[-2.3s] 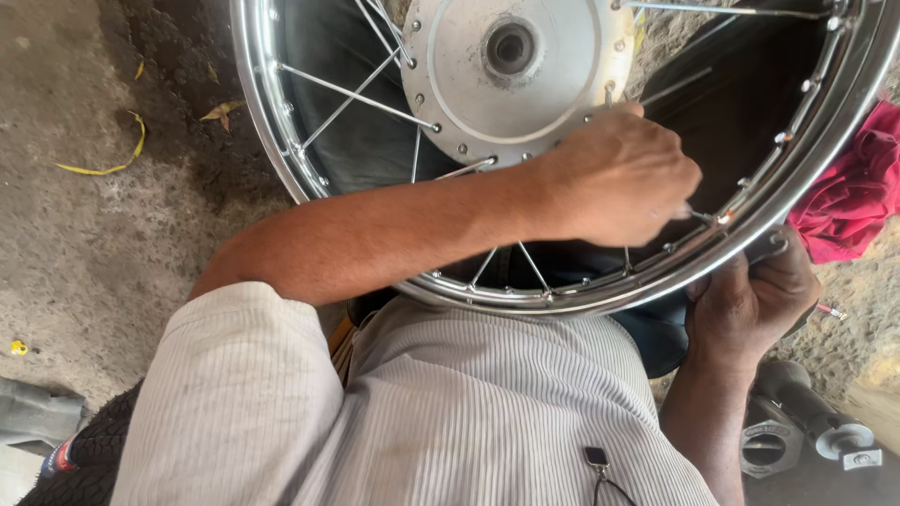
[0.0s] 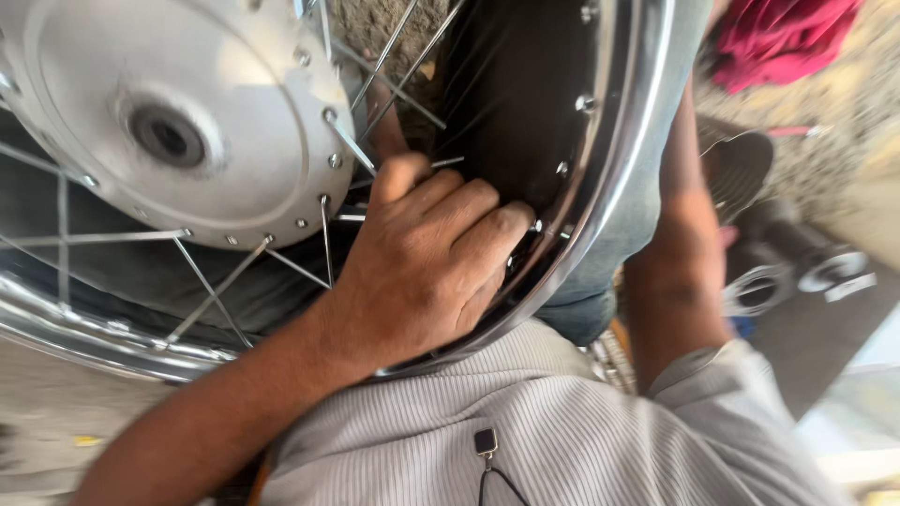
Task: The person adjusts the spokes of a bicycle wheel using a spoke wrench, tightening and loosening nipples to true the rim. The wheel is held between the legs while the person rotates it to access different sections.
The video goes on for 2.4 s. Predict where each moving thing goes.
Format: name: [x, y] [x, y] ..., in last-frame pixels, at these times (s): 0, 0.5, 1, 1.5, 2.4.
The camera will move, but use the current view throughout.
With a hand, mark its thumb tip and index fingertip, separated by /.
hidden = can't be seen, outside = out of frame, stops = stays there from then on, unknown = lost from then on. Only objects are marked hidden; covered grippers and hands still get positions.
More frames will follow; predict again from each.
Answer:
chrome spoked wheel with silver hub: [176, 138] [136, 216] [149, 232] [184, 236] [158, 216]
small flat metal spoke wrench: hidden [668, 312] [607, 341] [605, 346] [563, 400]
left hand: [509, 238]/[519, 215] [492, 296]/[483, 292] [470, 308]/[447, 312] [472, 292]/[450, 299] [464, 307]/[458, 315]
right hand: outside [608, 289]/[620, 280] [536, 327]/[544, 311] [542, 322]/[549, 309] [569, 402]/[522, 340]

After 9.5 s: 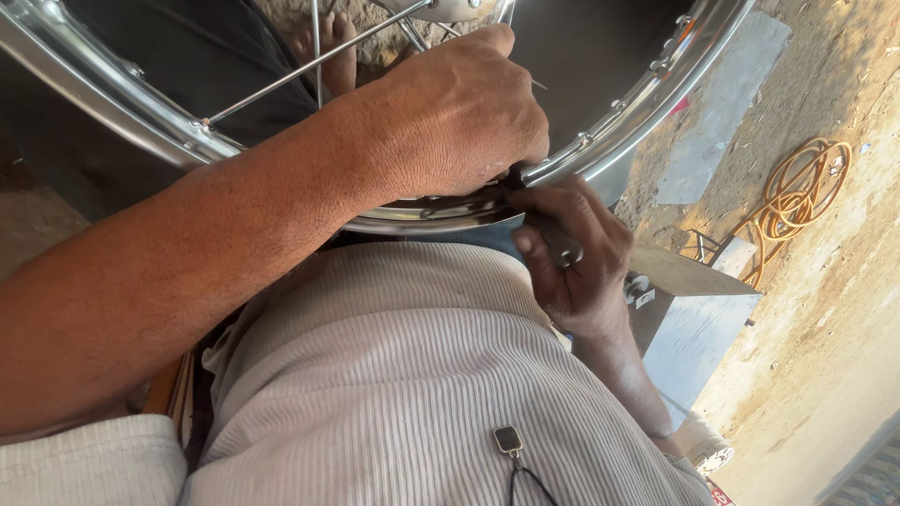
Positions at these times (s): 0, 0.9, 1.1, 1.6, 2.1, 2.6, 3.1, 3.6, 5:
chrome spoked wheel with silver hub: [366, 35] [405, 17] [418, 5] [406, 8] [416, 4] [407, 4] [414, 4] [409, 1] outside
small flat metal spoke wrench: [543, 221] [518, 212] [456, 207] [562, 165] [444, 209] [562, 151] [563, 152] [578, 125] hidden
left hand: [499, 148]/[487, 158] [496, 136]/[473, 161] [504, 175]/[493, 171] [482, 150]/[481, 165] [505, 160]/[485, 163] [492, 163]/[485, 167] [482, 145]/[483, 158] [524, 142]/[552, 125] [554, 122]/[566, 84]
right hand: [509, 228]/[520, 202] [480, 243]/[510, 212] [410, 259]/[441, 230] [649, 157]/[596, 148] [409, 253]/[434, 233] [635, 132]/[582, 134] [645, 139]/[593, 133] [598, 106]/[611, 87] [632, 130]/[623, 110]

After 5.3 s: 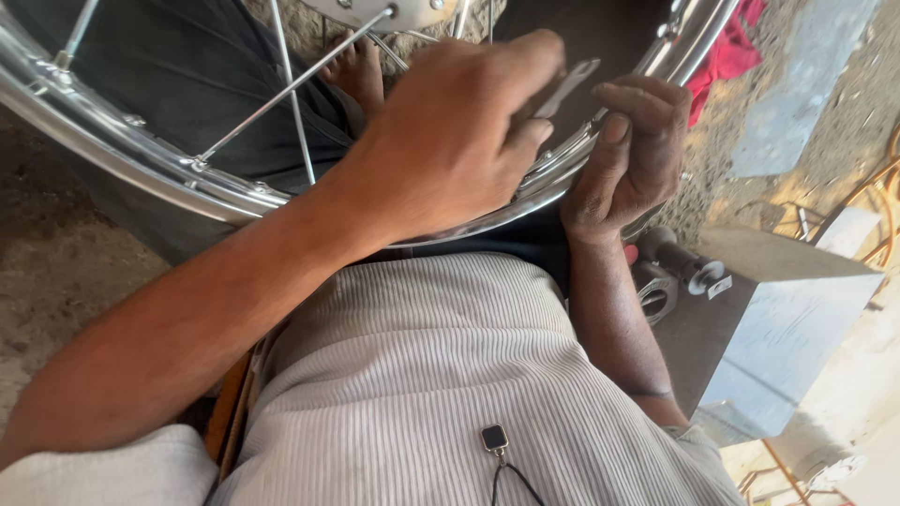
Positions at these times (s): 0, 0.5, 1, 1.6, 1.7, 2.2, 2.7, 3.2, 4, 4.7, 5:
chrome spoked wheel with silver hub: [373, 28] [383, 11] outside outside outside outside outside outside outside outside outside
small flat metal spoke wrench: [560, 91] [499, 223] [504, 185] [511, 135] [501, 175] [503, 180] hidden hidden [499, 190] [517, 198] [569, 121]
left hand: [551, 120]/[532, 107] [539, 226]/[533, 188] [542, 110]/[527, 108] [541, 156]/[527, 138] [527, 177]/[527, 153] [524, 193]/[519, 162] [554, 109]/[532, 117] [540, 120]/[523, 116] [516, 194]/[524, 170] [537, 198]/[541, 168] [560, 159]/[550, 134]
right hand: [622, 121]/[608, 96] [619, 123]/[603, 107] [662, 149]/[628, 130] [643, 128]/[614, 121] [635, 129]/[610, 122] [631, 123]/[605, 126] [669, 142]/[615, 124] [654, 131]/[609, 125] [648, 138]/[603, 132] stops

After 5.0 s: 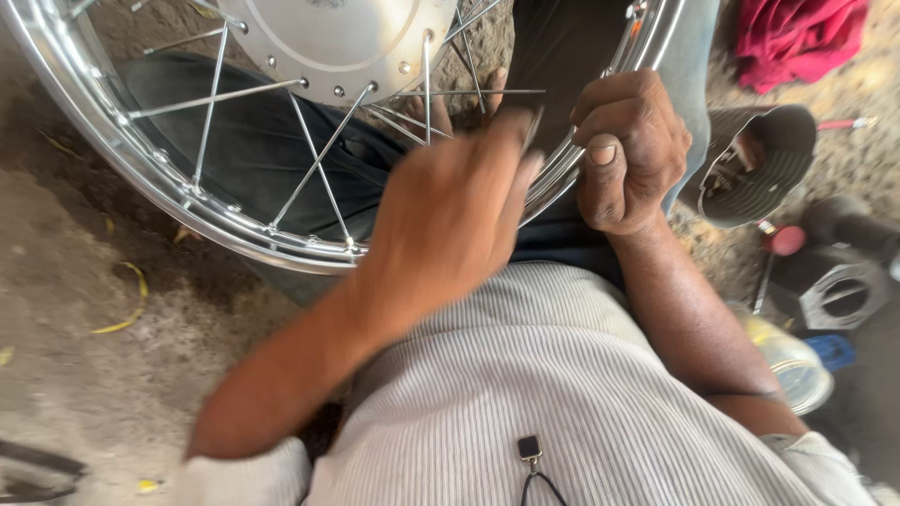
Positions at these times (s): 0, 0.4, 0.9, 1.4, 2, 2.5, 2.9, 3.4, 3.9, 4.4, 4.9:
chrome spoked wheel with silver hub: [337, 35] [332, 49] [337, 41] [335, 48] [346, 39] [345, 52] [342, 61] [337, 55] [343, 41] [343, 54] [342, 52]
small flat metal spoke wrench: [532, 134] [487, 157] [421, 190] [513, 183] [490, 190] [473, 195] [484, 202] [534, 33] [480, 227] [545, 107] [560, 59]
left hand: [529, 172]/[519, 150] [524, 111]/[513, 109] [439, 192]/[424, 173] [538, 179]/[524, 150] [562, 105]/[542, 119] [500, 192]/[487, 189] [512, 199]/[499, 188] [526, 93]/[506, 85] [502, 230]/[494, 197] [544, 140]/[534, 124] [539, 99]/[530, 96]

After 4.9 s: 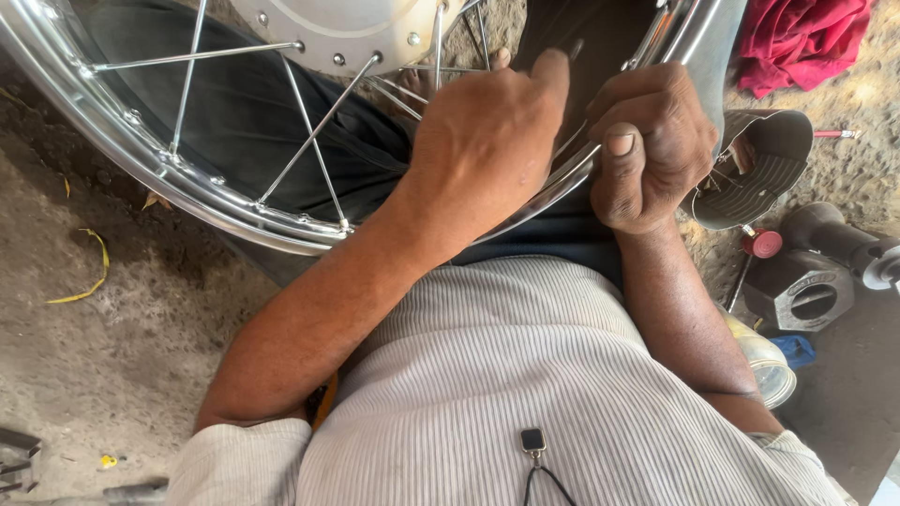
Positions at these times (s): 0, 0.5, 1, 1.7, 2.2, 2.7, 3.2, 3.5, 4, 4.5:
chrome spoked wheel with silver hub: [345, 31] [351, 51] [343, 34] [347, 70] [343, 69] [352, 74] [323, 4] outside outside outside
small flat metal spoke wrench: [574, 52] [492, 216] [500, 183] [511, 135] [543, 126] [512, 166] [477, 210] [460, 235] [473, 169] hidden
left hand: [549, 93]/[540, 90] [509, 240]/[498, 207] [537, 205]/[530, 160] [523, 165]/[504, 125] [529, 174]/[523, 127] [552, 87]/[530, 91] [490, 216]/[483, 183] [474, 238]/[470, 209] [496, 189]/[488, 155] [486, 137]/[483, 128]
right hand: [618, 118]/[602, 123] [618, 122]/[604, 124] [613, 129]/[606, 130] [604, 128]/[603, 129] [599, 127]/[601, 130] [604, 122]/[604, 128] [612, 103]/[610, 98] [575, 142]/[582, 145] [567, 149]/[577, 156] [571, 156]/[580, 160]

